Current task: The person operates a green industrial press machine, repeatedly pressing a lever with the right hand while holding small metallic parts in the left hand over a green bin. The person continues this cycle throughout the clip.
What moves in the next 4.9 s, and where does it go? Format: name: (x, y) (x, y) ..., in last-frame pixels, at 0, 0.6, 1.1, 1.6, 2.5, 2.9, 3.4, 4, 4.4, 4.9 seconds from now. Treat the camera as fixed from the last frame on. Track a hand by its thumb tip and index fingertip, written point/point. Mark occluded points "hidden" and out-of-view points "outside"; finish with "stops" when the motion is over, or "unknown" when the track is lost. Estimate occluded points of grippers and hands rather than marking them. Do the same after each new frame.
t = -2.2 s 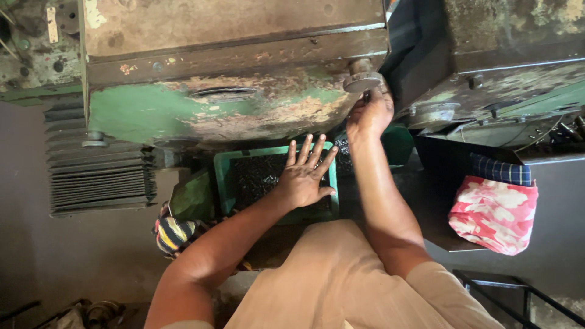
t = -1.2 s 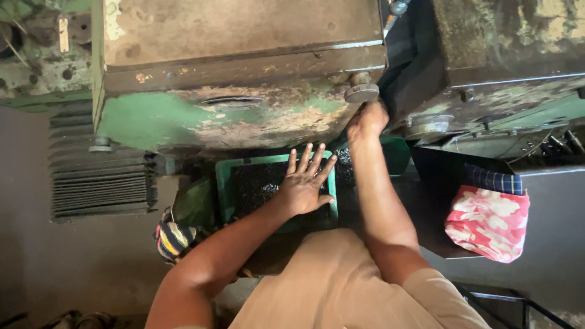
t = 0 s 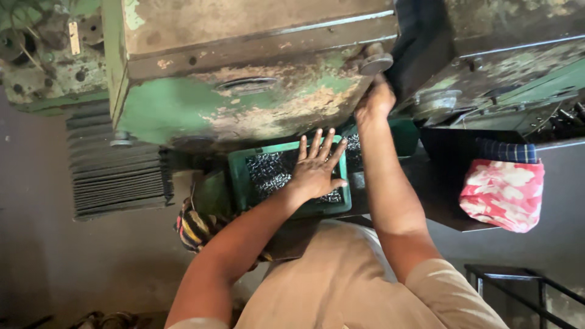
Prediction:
right hand: (375, 70)/(372, 64) (375, 84)/(374, 70) (385, 76)/(379, 72) (378, 73)/(379, 65) (377, 72)/(374, 64) (376, 72)/(373, 64) (377, 74)/(374, 65) stops

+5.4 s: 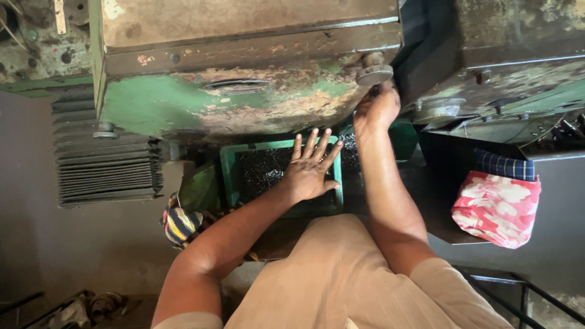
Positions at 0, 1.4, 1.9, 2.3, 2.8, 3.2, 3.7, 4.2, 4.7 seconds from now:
right hand: (386, 74)/(380, 69) (378, 74)/(376, 64) (378, 73)/(377, 64) (380, 73)/(377, 63) (375, 81)/(375, 70) (381, 77)/(377, 69) (385, 74)/(380, 68) (379, 77)/(377, 67) (378, 76)/(377, 65)

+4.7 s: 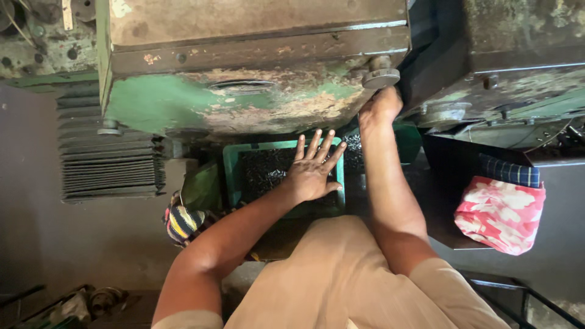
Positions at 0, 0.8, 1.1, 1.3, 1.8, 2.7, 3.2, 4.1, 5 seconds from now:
right hand: (384, 78)/(383, 67) (379, 75)/(378, 75) (378, 76)/(378, 75) (376, 76)/(375, 75) (376, 85)/(377, 77) (386, 74)/(383, 70) (382, 74)/(383, 69) (377, 71)/(375, 64) (376, 72)/(375, 64)

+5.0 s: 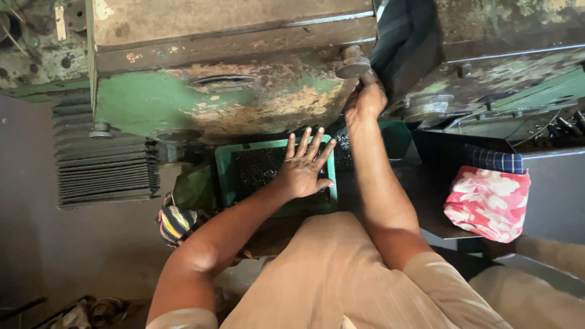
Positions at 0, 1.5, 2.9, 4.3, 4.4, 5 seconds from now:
right hand: (364, 70)/(362, 63) (370, 72)/(370, 69) (357, 73)/(353, 65) (364, 79)/(358, 70) (363, 85)/(360, 75) (366, 90)/(367, 83)

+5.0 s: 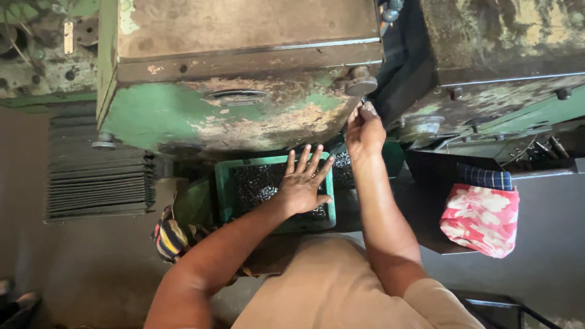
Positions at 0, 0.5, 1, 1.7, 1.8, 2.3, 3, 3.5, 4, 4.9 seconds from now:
right hand: (366, 107)/(366, 100) (368, 98)/(364, 90) (369, 94)/(367, 84) (367, 91)/(367, 81) (367, 91)/(366, 81) (367, 94)/(366, 83) (369, 94)/(366, 85) (368, 97)/(367, 87) (369, 97)/(367, 87) (370, 93)/(369, 82)

